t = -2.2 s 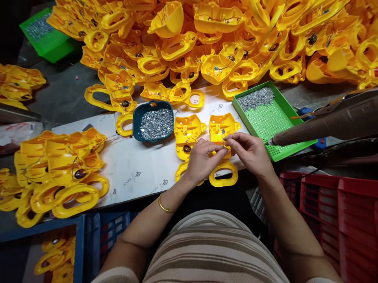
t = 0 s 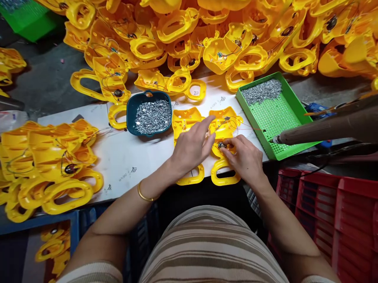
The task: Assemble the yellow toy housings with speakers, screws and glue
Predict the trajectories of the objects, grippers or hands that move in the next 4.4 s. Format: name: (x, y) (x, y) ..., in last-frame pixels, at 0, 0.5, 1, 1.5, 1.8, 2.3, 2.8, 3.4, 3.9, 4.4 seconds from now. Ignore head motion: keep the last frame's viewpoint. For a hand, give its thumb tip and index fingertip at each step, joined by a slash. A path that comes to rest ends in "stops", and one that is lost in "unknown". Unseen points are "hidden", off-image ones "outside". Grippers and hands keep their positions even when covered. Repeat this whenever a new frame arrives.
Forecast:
yellow toy housing half with loop handle: (225, 143) (224, 143) (222, 152) (222, 152) (221, 153) (220, 152) (218, 154) (219, 154) (218, 153) (218, 151)
small round black speaker with wires: (221, 145) (221, 145) (217, 155) (217, 154) (213, 150) stops
left hand: (214, 135)/(215, 117) (218, 152)/(219, 129) (214, 161)/(214, 134) (214, 156)/(215, 131) (212, 155)/(212, 129) (212, 156)/(211, 131) (225, 152)/(230, 146) (224, 146)/(228, 142) (210, 169)/(209, 160) (217, 191)/(218, 171)
right hand: (223, 148)/(225, 144) (221, 146)/(225, 145) (220, 156)/(219, 152) (222, 153)/(220, 152) (245, 154)/(243, 140) (238, 154)/(236, 155) (229, 164)/(232, 161) (235, 166)/(227, 168) (230, 162)/(226, 157) (224, 163)/(222, 162)

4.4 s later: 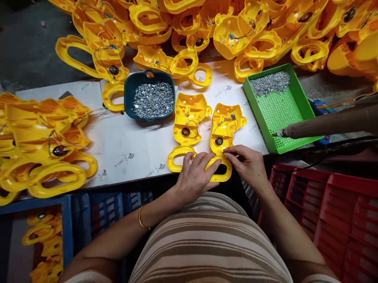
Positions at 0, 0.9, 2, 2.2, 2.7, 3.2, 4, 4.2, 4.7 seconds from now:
yellow toy housing half with loop handle: (222, 141) (222, 140) (227, 128) stops
yellow toy housing half with loop handle: (187, 132) (187, 132) (187, 130) (192, 133) (197, 142) stops
small round black speaker with wires: (185, 131) (185, 131) (185, 131) (185, 131) (185, 131) (187, 134) (190, 138) stops
left hand: (216, 181)/(219, 162) (222, 179)/(222, 160) (193, 156)/(189, 147) (191, 159)/(191, 154) (194, 157)/(193, 154) (200, 148)/(199, 148) (198, 147)/(197, 153) (197, 143)/(195, 149) (185, 132)/(184, 137)
right hand: (227, 154)/(224, 153) (224, 154)/(221, 153) (240, 149)/(234, 135) (218, 148)/(205, 140) (205, 145)/(204, 144) (198, 144)/(193, 142) (194, 139)/(196, 142) (194, 134)/(193, 136) (194, 144)/(189, 136)

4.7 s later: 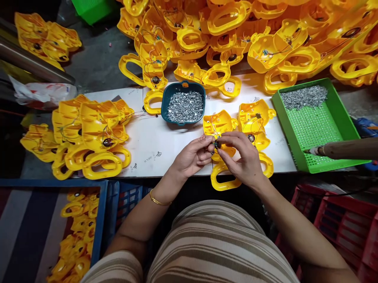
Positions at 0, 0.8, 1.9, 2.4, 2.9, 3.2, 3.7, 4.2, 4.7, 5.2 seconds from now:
yellow toy housing half with loop handle: (222, 148) (222, 148) (220, 149) (216, 147) stops
small round black speaker with wires: (217, 144) (212, 152) (216, 149) (212, 147) stops
left hand: (215, 138)/(212, 142) (216, 143)/(212, 147) (215, 154)/(205, 126) (214, 154)/(204, 128) (204, 146)/(203, 145) (208, 149)/(207, 144) (218, 148)/(213, 149) (207, 156)/(203, 150) (215, 169)/(209, 163) (213, 168)/(209, 163)
right hand: (221, 150)/(218, 142) (216, 157)/(214, 148) (219, 152)/(219, 147) (218, 150)/(217, 146) (220, 151)/(218, 146) (223, 152)/(220, 148) (214, 157)/(214, 154) (226, 154)/(223, 152) (218, 158)/(215, 158) (215, 159)/(213, 159)

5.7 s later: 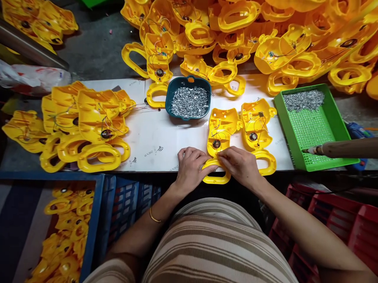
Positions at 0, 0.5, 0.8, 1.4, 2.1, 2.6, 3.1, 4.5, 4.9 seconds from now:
yellow toy housing half with loop handle: (219, 144) (219, 144) (219, 147) (226, 147) (226, 147) (231, 153) (231, 153) (226, 153) (232, 152)
grey electric screwdriver: (347, 149) (347, 149) (347, 149) (347, 149) (347, 149) (347, 149) (347, 149) (347, 149) outside
left hand: (215, 164)/(211, 160) (217, 166)/(212, 160) (214, 159)/(206, 155) (218, 140)/(219, 124) (222, 135)/(222, 144) (227, 142)/(224, 125) (232, 137)/(233, 134) (227, 135)/(226, 132) (230, 136)/(230, 133)
right hand: (220, 157)/(219, 158) (223, 168)/(216, 156) (225, 165)/(220, 154) (224, 133)/(220, 132) (224, 136)/(222, 137) (240, 135)/(241, 139) (236, 133)/(236, 138) outside outside/(360, 129)

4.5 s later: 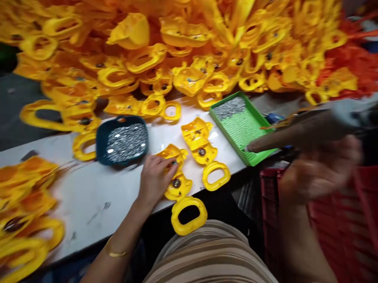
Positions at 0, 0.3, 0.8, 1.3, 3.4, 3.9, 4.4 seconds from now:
yellow toy housing half with loop handle: (178, 185) (183, 182) (185, 181) (185, 181) (178, 186) (165, 189) (170, 185)
grey electric screwdriver: (310, 130) (304, 123) (355, 125) (330, 119) hidden (246, 130) (307, 135)
left hand: (178, 163)/(178, 159) (181, 164)/(181, 160) (181, 164)/(182, 159) (181, 164)/(184, 159) (180, 164)/(180, 169) (173, 166)/(175, 165) (200, 134)/(200, 133)
right hand: (291, 155)/(296, 122) (267, 134)/(263, 131) (293, 124)/(283, 114) (282, 122)/(267, 111) unknown

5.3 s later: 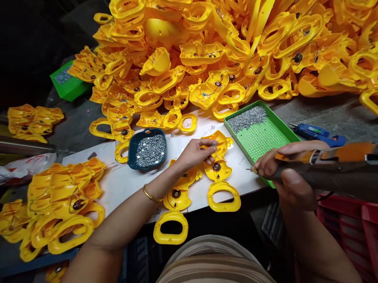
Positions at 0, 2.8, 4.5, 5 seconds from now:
grey electric screwdriver: (331, 175) (319, 165) (260, 98) (259, 96)
left hand: (217, 148)/(219, 146) (208, 148)/(208, 150) (206, 148)/(207, 153) (207, 148)/(207, 153)
right hand: (280, 172)/(287, 153) (301, 165)/(288, 162) (217, 119)/(215, 120) (218, 116)/(215, 125)

